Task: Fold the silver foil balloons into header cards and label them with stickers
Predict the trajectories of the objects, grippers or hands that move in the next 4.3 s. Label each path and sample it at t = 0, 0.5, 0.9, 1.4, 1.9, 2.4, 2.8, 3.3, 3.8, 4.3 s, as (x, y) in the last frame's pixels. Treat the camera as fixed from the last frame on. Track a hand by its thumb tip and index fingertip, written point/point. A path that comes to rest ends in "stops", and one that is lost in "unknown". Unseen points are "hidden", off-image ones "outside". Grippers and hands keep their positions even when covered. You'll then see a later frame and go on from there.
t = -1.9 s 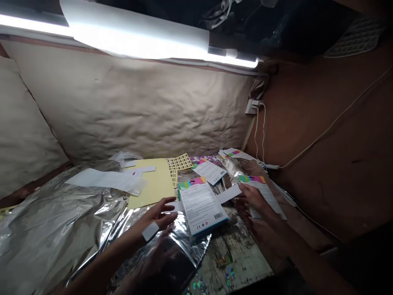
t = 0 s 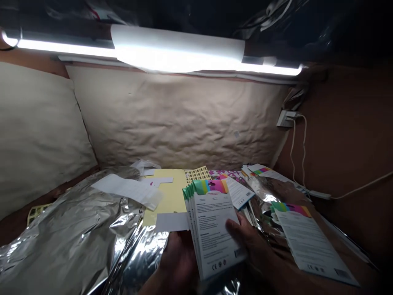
stack of rainbow-topped balloon packs: (214, 228) (216, 229) (219, 228) (220, 228) (216, 225) (214, 230) (208, 228) (211, 232) (214, 233) (222, 231)
short white label strip: (173, 221) hidden hidden hidden hidden hidden hidden hidden hidden (190, 242)
left hand: (184, 213)/(206, 215) (210, 227)/(209, 214) (211, 237)/(210, 218) (213, 248)/(213, 223) (208, 235)/(206, 220) (218, 238)/(208, 218) (215, 236)/(206, 218) (212, 238)/(205, 222) (217, 244)/(209, 222) (191, 224)/(209, 224)
right hand: (229, 219)/(219, 210) (225, 228)/(224, 211) (225, 242)/(221, 222) (223, 244)/(219, 221) (229, 240)/(225, 211) (219, 227)/(224, 214) (226, 228)/(226, 216) (229, 233)/(224, 221) (225, 237)/(221, 226) (234, 230)/(225, 219)

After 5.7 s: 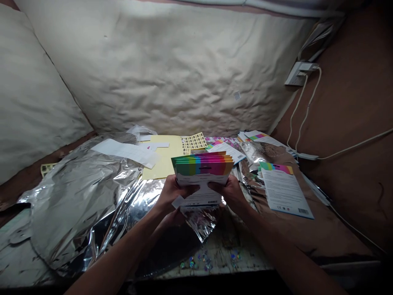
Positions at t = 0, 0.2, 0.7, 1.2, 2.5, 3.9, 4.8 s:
stack of rainbow-topped balloon packs: (201, 180) (200, 181) (198, 180) (199, 180) (186, 182) (187, 180) (172, 184)
left hand: (200, 191)/(200, 179) (200, 189)/(199, 179) (197, 186)/(197, 179) (199, 186)/(198, 179) (191, 178)/(191, 175) (184, 171)/(181, 165) (163, 198)/(167, 179)
right hand: (208, 186)/(208, 177) (208, 186)/(207, 177) (210, 185)/(207, 177) (207, 185)/(207, 176) (193, 184)/(194, 186) (199, 176)/(193, 171) (205, 173)/(197, 165)

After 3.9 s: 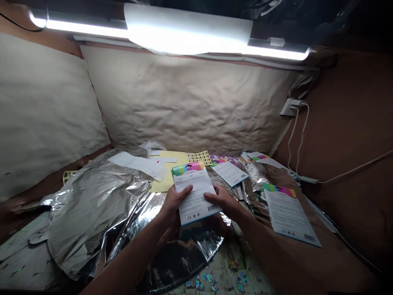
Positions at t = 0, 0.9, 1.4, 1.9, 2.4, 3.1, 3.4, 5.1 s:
stack of rainbow-topped balloon packs: (195, 193) (185, 194) hidden hidden hidden hidden hidden hidden
long white backing paper strip: (138, 164) (138, 164) (138, 164) (138, 164) (138, 164) (156, 139) (170, 155) hidden
plain yellow backing sheet: (168, 168) (168, 168) (168, 168) (168, 168) (168, 168) (168, 168) (168, 168) (176, 159)
silver foil balloon: (107, 213) (107, 213) (107, 213) (107, 213) (107, 213) (100, 199) (87, 199) (145, 186)
left hand: (194, 185)/(189, 179) (178, 205)/(180, 190) unknown

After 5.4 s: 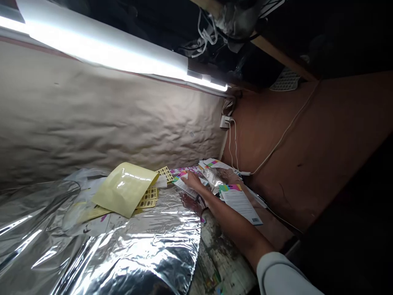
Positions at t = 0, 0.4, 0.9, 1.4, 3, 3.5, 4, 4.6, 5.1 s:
plain yellow backing sheet: (126, 188) (126, 188) (126, 184) (138, 190) (129, 195) stops
small pile of rainbow header cards: (187, 186) (189, 182) (196, 175) (245, 203) outside outside outside outside outside
flat rainbow header card: (241, 204) (241, 204) (241, 204) (250, 204) outside hidden hidden hidden hidden
silver foil balloon: (68, 246) (68, 246) (68, 246) (68, 246) (68, 246) (68, 246) (68, 246) outside outside
right hand: (182, 177)/(185, 172) (195, 179)/(197, 173) (200, 167)/(200, 169) (253, 197)/(252, 199) (171, 242)/(164, 231) (195, 202)/(189, 194) (152, 208)/(150, 209) (44, 208)/(51, 200) (44, 179)/(51, 179)

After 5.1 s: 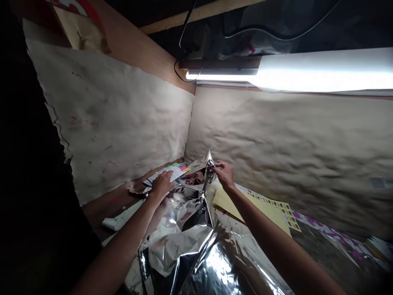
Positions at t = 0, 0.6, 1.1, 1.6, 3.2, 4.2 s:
plain yellow backing sheet: (253, 210) (253, 210) (253, 210) (252, 210) (238, 197) (238, 197)
silver foil balloon: (187, 217) (240, 229) outside outside outside outside
left hand: (170, 182)/(173, 172) (219, 227)/(217, 220) unknown
right hand: (212, 165)/(213, 166) (337, 238)/(323, 228) unknown

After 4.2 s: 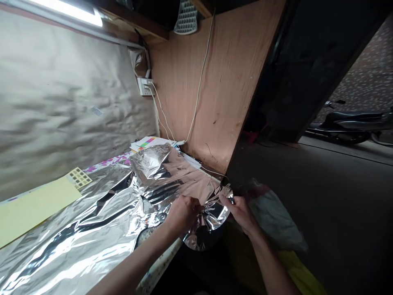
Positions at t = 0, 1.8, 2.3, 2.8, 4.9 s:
silver foil balloon: (154, 209) (157, 205) (110, 263) outside outside
left hand: (201, 205)/(198, 213) (153, 171)/(155, 175) unknown
right hand: (224, 195)/(225, 208) (192, 197)/(191, 181) unknown

